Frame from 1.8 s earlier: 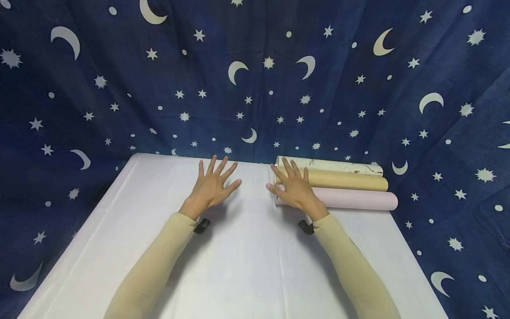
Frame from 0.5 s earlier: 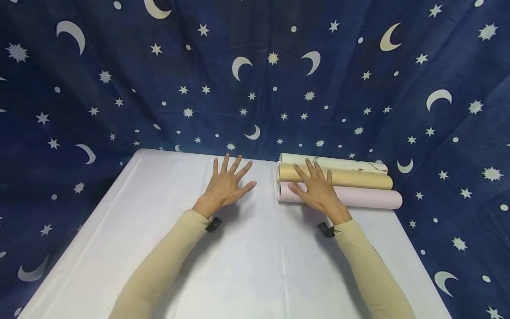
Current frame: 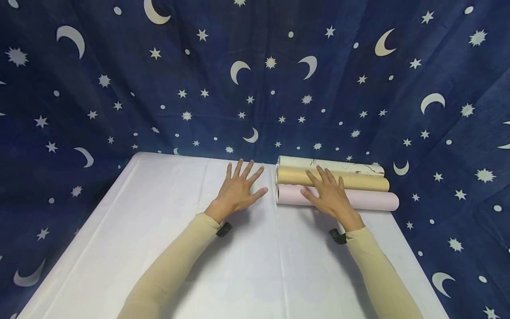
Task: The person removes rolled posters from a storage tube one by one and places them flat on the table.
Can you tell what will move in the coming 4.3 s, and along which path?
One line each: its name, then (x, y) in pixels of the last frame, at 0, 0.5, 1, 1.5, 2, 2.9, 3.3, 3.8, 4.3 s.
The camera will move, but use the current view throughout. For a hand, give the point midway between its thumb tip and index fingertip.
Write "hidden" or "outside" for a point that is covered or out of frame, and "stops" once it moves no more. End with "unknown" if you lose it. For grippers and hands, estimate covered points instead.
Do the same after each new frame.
pink tube: (337, 198) (337, 198) (337, 198) (337, 198) (335, 197) (335, 197) (335, 199) (329, 197) (318, 198)
right hand: (307, 181) (320, 186) (329, 190) (334, 197) (337, 199) (340, 197) (340, 199) (332, 198) (319, 200)

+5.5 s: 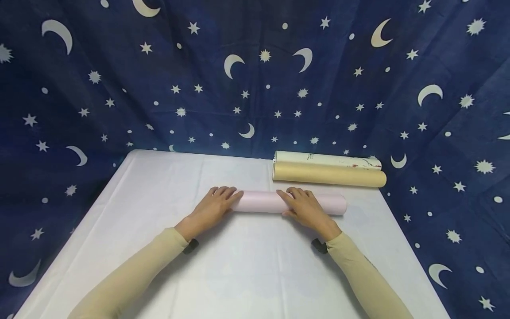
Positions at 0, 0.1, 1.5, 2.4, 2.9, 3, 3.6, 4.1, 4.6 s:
pink tube: (280, 202) (279, 203) (279, 201) (280, 203) (282, 203) (285, 204) (292, 204) (296, 203) (304, 203)
left hand: (238, 202) (238, 203) (213, 196) (217, 198) (216, 198) (216, 198) (213, 195) (206, 195) (202, 193)
right hand: (282, 203) (282, 203) (245, 201) (251, 204) (254, 204) (255, 204) (263, 203) (267, 203) (274, 202)

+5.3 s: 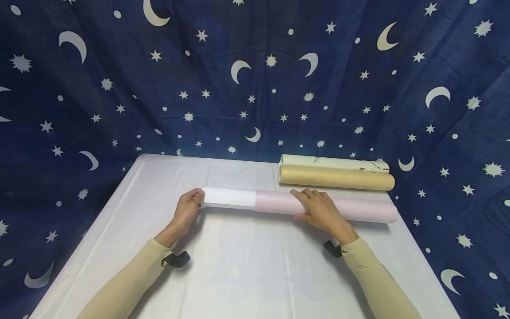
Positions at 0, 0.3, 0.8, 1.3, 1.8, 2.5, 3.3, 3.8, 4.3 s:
pink tube: (326, 207) (331, 207) (340, 208) (348, 209) (350, 209) (342, 195) stops
glossy photo poster with white back: (229, 198) (231, 198) (232, 197) (231, 194) (221, 184) (220, 181) (239, 185) (258, 193) (259, 207)
left hand: (204, 193) (201, 192) (193, 191) (182, 187) (169, 183) (166, 181) (184, 180) (210, 181) (217, 182)
right hand: (295, 205) (300, 205) (309, 206) (318, 205) (323, 204) (317, 194) (323, 184) (297, 197) (290, 208)

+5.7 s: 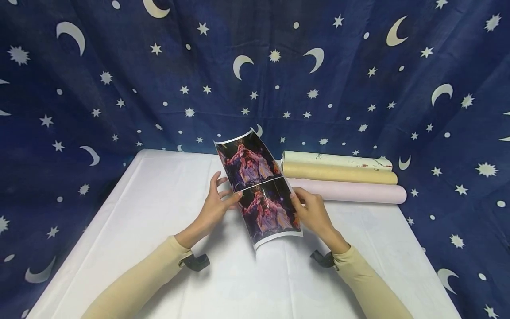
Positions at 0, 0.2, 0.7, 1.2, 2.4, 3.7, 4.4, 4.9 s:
glossy photo poster with white back: (259, 184) (257, 186) (257, 194) (257, 198) (253, 197) (224, 195) (213, 192) (206, 185)
left hand: (230, 181) (233, 186) (223, 186) (227, 187) (219, 194) (193, 193) (181, 189) (175, 181)
right hand: (291, 194) (290, 194) (293, 195) (287, 198) (288, 199) (259, 195) (247, 192) (237, 185)

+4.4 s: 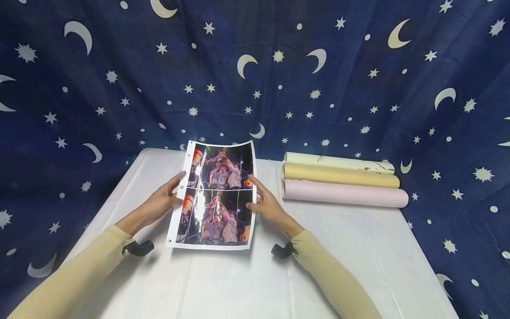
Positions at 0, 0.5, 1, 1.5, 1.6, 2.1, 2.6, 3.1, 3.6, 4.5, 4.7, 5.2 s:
glossy photo poster with white back: (216, 190) (209, 183) (196, 182) (186, 183) (185, 183) (181, 185) stops
left hand: (184, 187) (177, 179) (165, 177) (157, 179) (156, 179) (153, 179) (149, 170) (147, 152) (176, 155) (216, 163) (227, 166) (249, 168)
right hand: (249, 191) (239, 184) (225, 183) (215, 182) (213, 182) (209, 180) (213, 172) (229, 167) (251, 168) (286, 172) (295, 172) (313, 170)

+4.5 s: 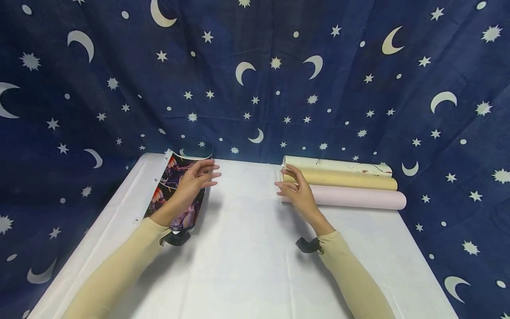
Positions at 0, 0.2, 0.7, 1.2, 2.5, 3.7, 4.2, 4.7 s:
yellow tube: (340, 180) (340, 180) (340, 180) (340, 180) (340, 180) (342, 177) (344, 175) (349, 172)
left hand: (215, 167) (226, 170) (248, 171) (262, 172) (284, 172) (292, 165) (298, 161) (296, 159)
right hand: (285, 175) (294, 176) (311, 173) (322, 171) (320, 170) (319, 169) (325, 171) (327, 169)

